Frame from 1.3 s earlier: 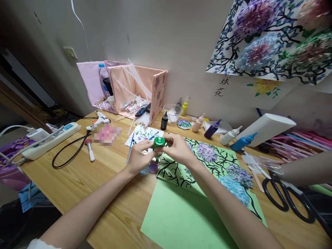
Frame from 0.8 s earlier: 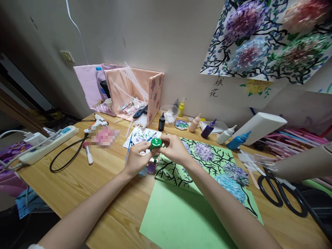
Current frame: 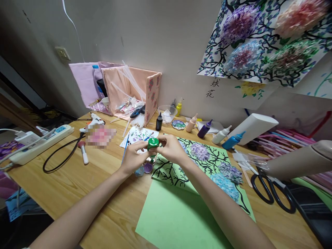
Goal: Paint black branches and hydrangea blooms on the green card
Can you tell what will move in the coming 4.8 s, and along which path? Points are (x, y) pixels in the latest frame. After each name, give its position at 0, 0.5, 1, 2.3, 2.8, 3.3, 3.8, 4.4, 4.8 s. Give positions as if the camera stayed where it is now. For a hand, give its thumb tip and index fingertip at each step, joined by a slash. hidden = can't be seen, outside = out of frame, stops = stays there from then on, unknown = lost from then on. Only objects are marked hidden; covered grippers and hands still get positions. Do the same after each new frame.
green paint bottle: (153, 146) (163, 133) (164, 119) (190, 122) (186, 125) stops
white paint bottle: (220, 136) (220, 136) (220, 136) (220, 136) (220, 136) (220, 136) (220, 136) (219, 136) (216, 127)
left hand: (152, 151)/(154, 150) (124, 127)/(133, 125) (169, 127)/(169, 116) (195, 124)/(190, 123) (191, 122)/(186, 123) (188, 128)/(185, 122) (176, 114)/(173, 105) (139, 92)/(144, 88) (164, 128)/(164, 121)
right hand: (152, 150)/(151, 148) (162, 131)/(162, 130) (171, 119)/(167, 117) unknown

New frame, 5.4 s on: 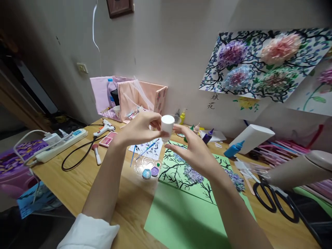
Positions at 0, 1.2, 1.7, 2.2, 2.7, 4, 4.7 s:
white paint bottle: (167, 128) (166, 139) (169, 138) (164, 146) (162, 149) (162, 150) (164, 144)
left hand: (169, 134)/(166, 130) (166, 144)/(166, 137) (169, 150)/(170, 135) (168, 160)/(165, 152) (164, 161)/(159, 156) (165, 162)/(161, 157) (168, 151)/(168, 151)
right hand: (167, 143)/(168, 126) (163, 146)/(168, 142) (164, 146)/(164, 140) (161, 154)/(161, 148) (161, 155)/(161, 154) (161, 155)/(163, 155) (160, 151)/(160, 150)

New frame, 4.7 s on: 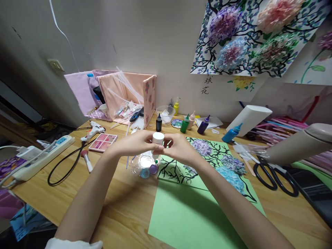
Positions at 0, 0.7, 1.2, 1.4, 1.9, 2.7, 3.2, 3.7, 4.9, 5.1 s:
left hand: (163, 148)/(164, 148) (164, 157)/(162, 151) (162, 156)/(163, 151) (163, 156)/(162, 151) (161, 156)/(160, 151) (161, 158)/(159, 154) stops
right hand: (155, 150)/(154, 148) (160, 148)/(157, 148) (162, 148)/(161, 150) stops

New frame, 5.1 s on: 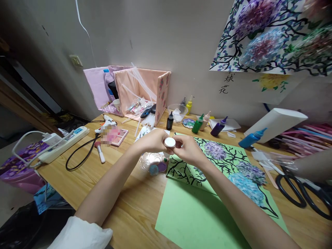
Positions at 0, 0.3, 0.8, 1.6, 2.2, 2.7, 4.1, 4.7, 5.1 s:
white paint bottle: (170, 143) (170, 143) (170, 143) (170, 143) (178, 132) (182, 132) (188, 135) (174, 130) (174, 130)
left hand: (171, 154)/(169, 151) (170, 153)/(169, 152) (171, 152)/(168, 151) (170, 150)/(167, 151) (179, 144)/(175, 138) (184, 143)/(181, 142) (186, 148)/(189, 147) (179, 139)/(179, 136) (180, 140)/(173, 133)
right hand: (173, 148)/(172, 150) (173, 148)/(172, 150) (175, 148)/(172, 150) (175, 147)/(172, 150) (175, 135)/(175, 133) (179, 136)/(179, 132) (178, 141)/(193, 133) (174, 144)/(174, 130) (168, 143)/(174, 134)

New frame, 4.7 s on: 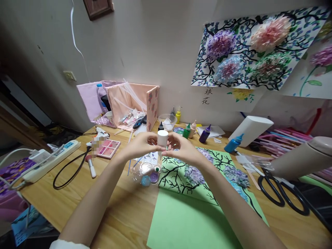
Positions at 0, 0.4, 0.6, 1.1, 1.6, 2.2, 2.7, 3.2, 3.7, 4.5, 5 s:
white paint bottle: (162, 141) (162, 142) (161, 142) (157, 150) (156, 156) (158, 159) (159, 160) (162, 152) (171, 145) (153, 153) (203, 131)
left hand: (166, 150)/(167, 146) (167, 151)/(162, 144) (163, 152)/(157, 144) (164, 163)/(164, 157) (166, 163)/(163, 152) (162, 164)/(163, 157) (163, 164)/(163, 163) (152, 152)/(158, 144) (137, 148)/(139, 146) (154, 157)/(152, 152) (155, 155)/(155, 149)
right hand: (161, 155)/(162, 141) (156, 154)/(162, 145) (155, 154)/(159, 145) (155, 160)/(150, 150) (159, 164)/(149, 157) (158, 164)/(155, 160) (159, 164)/(156, 162) (156, 160)/(157, 149) (171, 140)/(172, 140) (157, 155)/(152, 158) (198, 137)/(197, 132)

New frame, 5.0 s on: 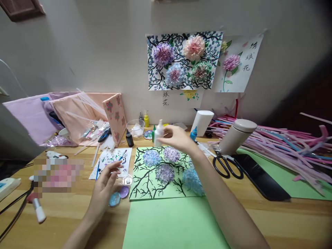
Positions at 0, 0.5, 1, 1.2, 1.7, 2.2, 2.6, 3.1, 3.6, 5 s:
white paint bottle: (159, 134) (181, 137) (178, 139) stops
thin blue paintbrush: (98, 169) hidden hidden hidden (96, 173) (101, 172) (118, 172) (129, 160) (128, 166) (127, 170)
left hand: (117, 170)/(120, 162) (110, 167)/(114, 163) (105, 164)/(107, 164) (105, 172)/(102, 178) (97, 182)/(93, 187) (103, 174)/(102, 178) (119, 185)/(115, 189) (100, 178)/(99, 184) (104, 184)/(98, 189) (105, 180)/(101, 183)
right hand: (157, 140)/(157, 135) (179, 138)/(182, 136) (178, 139)/(182, 136) (180, 128)/(182, 132) (148, 148)/(156, 153) (128, 171)/(128, 173) (121, 184)/(117, 188) (127, 159)/(127, 162) (127, 165)/(129, 171) (127, 171)/(128, 177)

